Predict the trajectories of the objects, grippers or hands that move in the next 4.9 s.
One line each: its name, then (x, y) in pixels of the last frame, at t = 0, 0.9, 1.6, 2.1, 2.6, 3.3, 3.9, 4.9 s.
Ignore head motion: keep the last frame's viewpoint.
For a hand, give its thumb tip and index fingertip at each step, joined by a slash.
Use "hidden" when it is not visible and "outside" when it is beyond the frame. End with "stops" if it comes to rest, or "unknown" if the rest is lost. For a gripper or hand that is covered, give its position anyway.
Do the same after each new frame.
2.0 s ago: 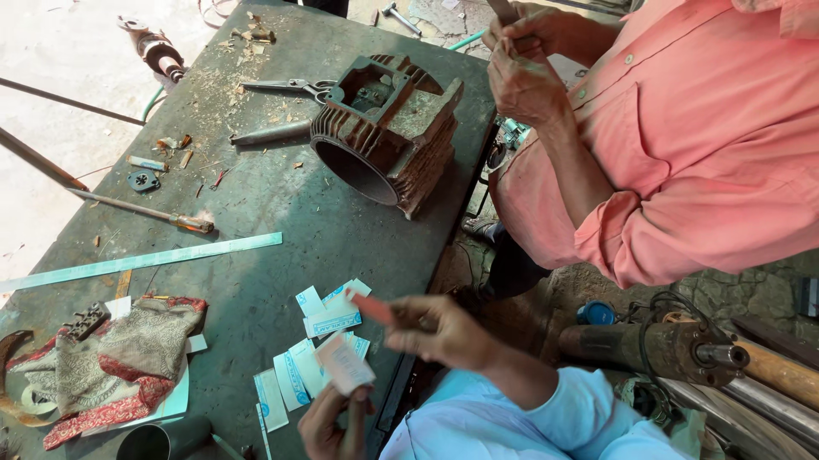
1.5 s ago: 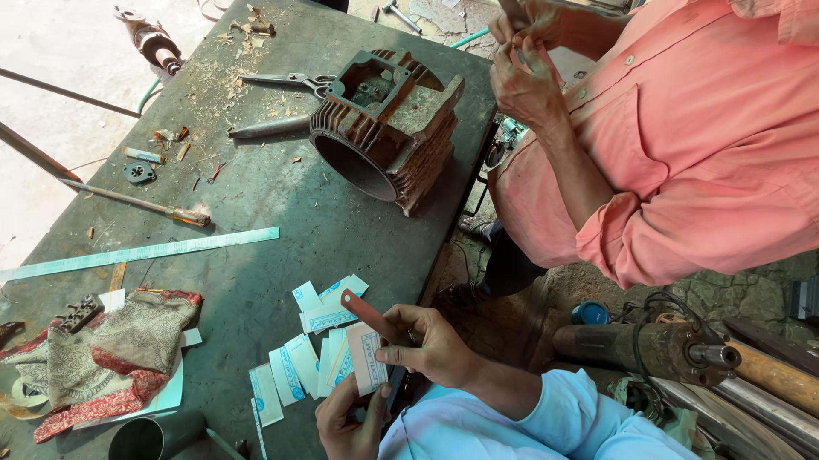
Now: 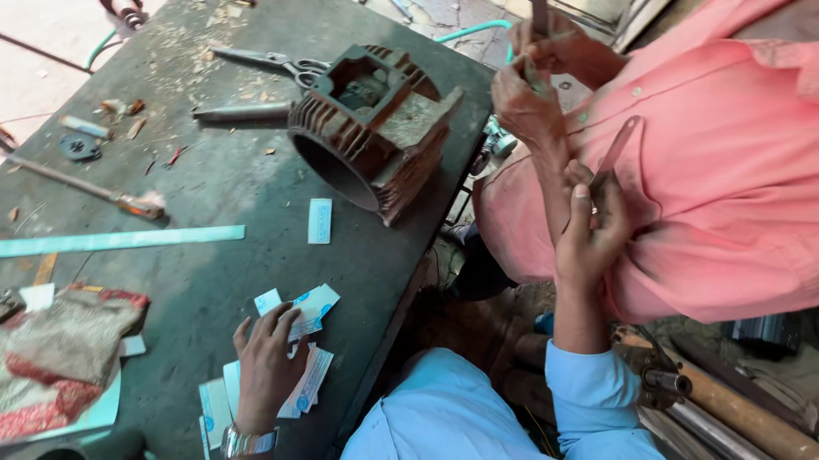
short steel ruler: (612, 156) (362, 327) (397, 258) (349, 337) (350, 352) (340, 360) (339, 359) (334, 378)
white insulation paper piece with blue print: hidden (294, 337) (257, 322) (339, 353) (356, 376) (351, 383) (348, 384) (337, 406)
left hand: (304, 339)/(298, 311) (297, 329)/(294, 329) (258, 330)/(258, 317) (334, 357)/(347, 344) (357, 365)/(359, 363) (348, 368)/(355, 356) (345, 367)/(347, 361) (332, 390)/(337, 379)
right hand: (582, 187)/(580, 174) (378, 338)/(362, 329) (406, 276)/(393, 261) (371, 352)/(346, 318) (371, 364)/(354, 343) (364, 368)/(345, 350) (356, 371)/(336, 353) (355, 378)/(336, 359)

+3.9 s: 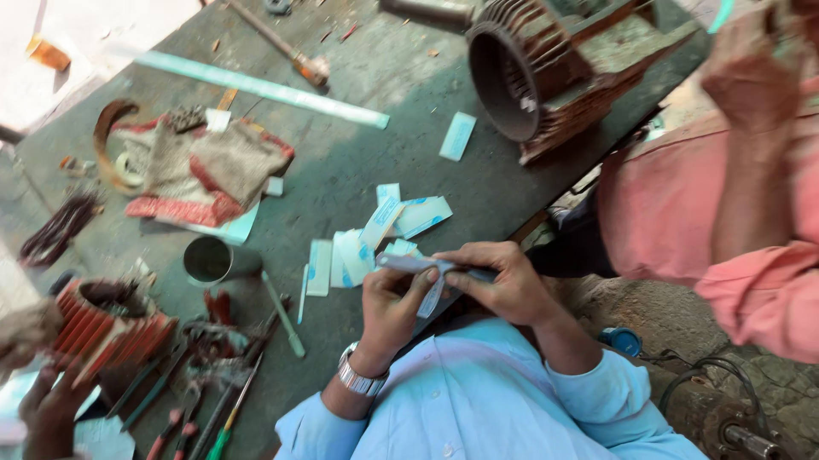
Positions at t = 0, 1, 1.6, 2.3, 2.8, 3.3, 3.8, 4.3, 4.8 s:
short steel ruler: (433, 267) (428, 278) (405, 274) (404, 280) (406, 277) (406, 278) (406, 281) (394, 281) (372, 280)
white insulation paper piece with blue print: (433, 291) (423, 303) (401, 296) (411, 306) (407, 304) (407, 305) (409, 306) (407, 311) (397, 312)
left hand: (433, 277)/(435, 274) (423, 287)/(429, 281) (399, 278)/(405, 273) (415, 287)/(421, 281) (408, 284)/(414, 279) (409, 286)/(414, 278) (413, 287)/(418, 280) (411, 285)/(413, 279) (394, 276)/(398, 279)
right hand: (447, 282)/(435, 259) (448, 286)/(437, 262) (529, 163)/(528, 130) (423, 286)/(401, 265) (426, 283)/(406, 259) (425, 285)/(406, 262) (422, 286)/(398, 266) (410, 284)/(395, 275) (399, 297)/(376, 269)

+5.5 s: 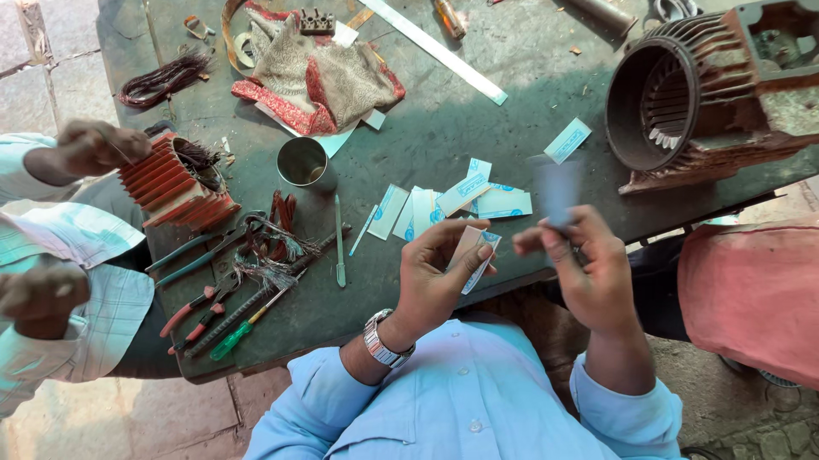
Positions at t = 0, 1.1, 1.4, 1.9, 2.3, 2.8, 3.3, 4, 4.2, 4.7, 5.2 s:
short steel ruler: (558, 204) (563, 260) (572, 240) (577, 235) (569, 238) (562, 235) (564, 232) (576, 229) (576, 239) (572, 236) (574, 244)
white insulation paper piece with blue print: (475, 258) (493, 258) (499, 268) (502, 268) (501, 268) (499, 283) (500, 277) (505, 277) (500, 277) (502, 286) (506, 273)
left hand: (487, 250)/(486, 234) (493, 261)/(493, 252) (497, 264)/(497, 261) (503, 271)/(501, 254) (498, 263)/(494, 254) (503, 270)/(503, 262) (497, 261)/(496, 256) stops
right hand: (546, 233)/(543, 227) (502, 258)/(510, 253) (510, 268)/(512, 261) (519, 260)/(519, 258) (512, 265)/(514, 262) (518, 265)/(510, 258) (508, 262)/(508, 257) (515, 256)/(513, 251) (506, 267)/(512, 254) (521, 262)/(512, 258) (514, 270)/(516, 261)

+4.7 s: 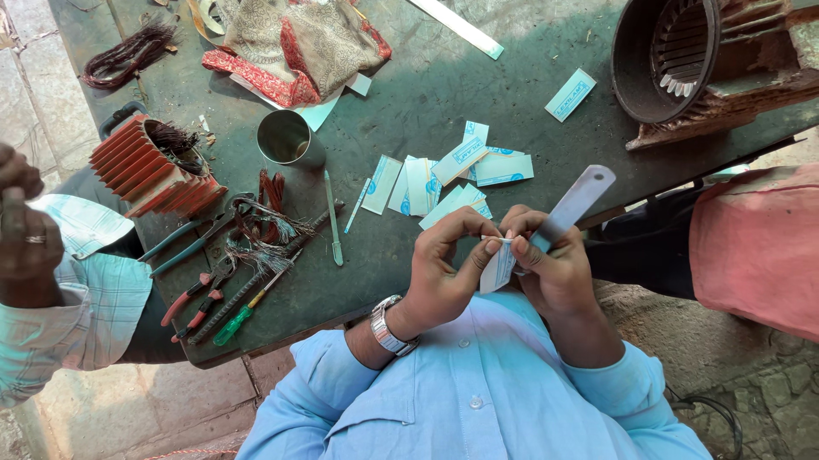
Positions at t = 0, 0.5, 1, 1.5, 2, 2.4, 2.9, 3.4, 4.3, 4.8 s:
short steel ruler: (571, 210) (573, 218) (554, 205) (502, 221) (490, 226) (481, 239) (484, 229) (620, 202) (487, 214) (475, 241)
white insulation paper piece with blue print: (496, 266) (501, 252) (488, 256) (500, 251) (495, 251) (494, 272) (499, 269) (489, 271) (469, 274) (467, 270)
left hand: (500, 243)/(494, 241) (496, 242)/(490, 237) (483, 239)/(480, 236) (491, 240)/(480, 236) (487, 243)/(482, 239) (490, 264)/(484, 258) (492, 255)/(487, 252) (396, 223)/(391, 224) (476, 257)/(474, 238) (458, 273)/(458, 202)
right hand: (516, 240)/(507, 236) (510, 249)/(511, 238) (537, 233)/(517, 202) (511, 240)/(498, 205) (501, 241)/(478, 212) (500, 256)/(472, 232) (503, 250)/(481, 221) (606, 218)/(595, 182) (498, 253)/(487, 206) (486, 267)/(480, 237)

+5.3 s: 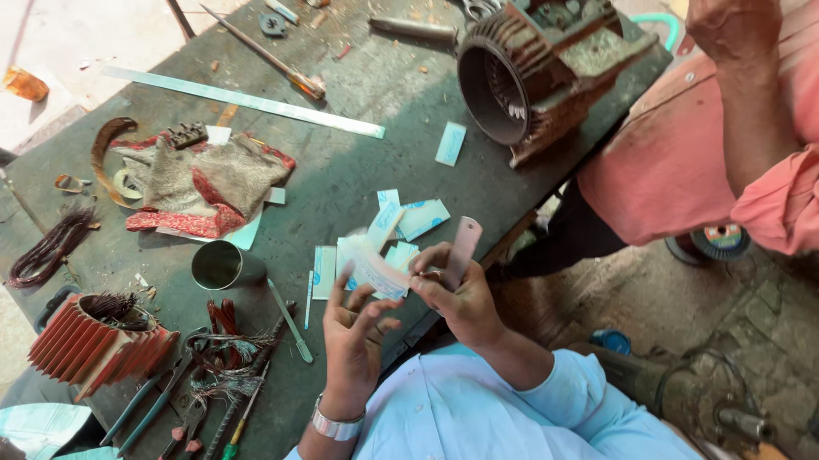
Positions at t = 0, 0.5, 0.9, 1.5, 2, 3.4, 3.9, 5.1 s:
short steel ruler: (459, 256) (408, 271) (391, 300) hidden hidden hidden hidden (389, 265)
white insulation paper piece with blue print: (376, 271) (334, 288) (354, 287) (365, 288) (373, 289) (363, 293) (372, 306) (396, 319)
left hand: (379, 310)/(364, 271) (367, 306)/(374, 304) (381, 316)/(385, 314) (387, 321)/(388, 321) (395, 321)/(398, 318) (389, 326)/(388, 325) (404, 330)/(405, 326) (400, 353)/(395, 321)
right hand: (417, 284)/(420, 273) (406, 294)/(406, 257) (408, 315)/(382, 285) (398, 311)/(377, 285) (402, 307)/(383, 296) (403, 316)/(381, 286) (406, 316)/(386, 311) (398, 296)/(388, 266)

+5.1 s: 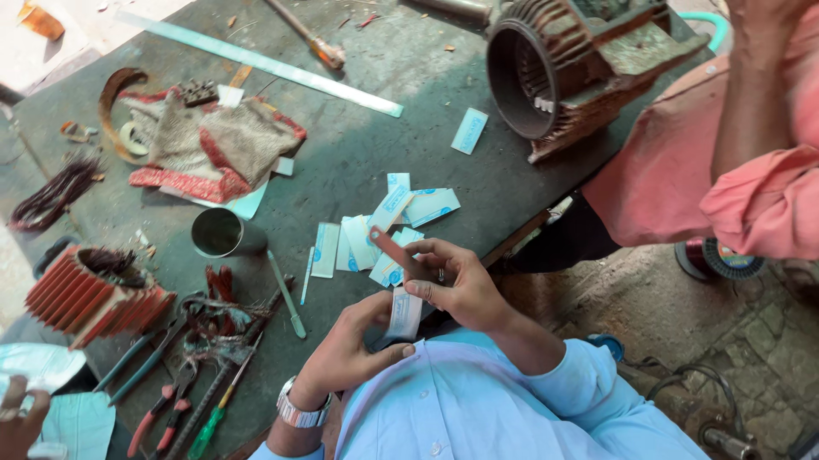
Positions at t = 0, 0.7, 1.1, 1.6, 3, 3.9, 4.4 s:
short steel ruler: (402, 256) (338, 288) (306, 324) (292, 329) outside (190, 455) outside
white insulation paper piece with blue print: (404, 312) (327, 326) (313, 345) (311, 353) outside outside outside
left hand: (405, 347)/(403, 314) (336, 314)/(342, 307) (315, 343)/(319, 325) (295, 347)/(302, 327) outside/(177, 453) outside/(196, 444) outside/(191, 450)
right hand: (408, 289)/(400, 256) (371, 301)/(355, 280) (334, 323)/(317, 305) (326, 325)/(316, 315) (198, 447)/(188, 440) (222, 428)/(209, 420) (219, 434)/(205, 429)

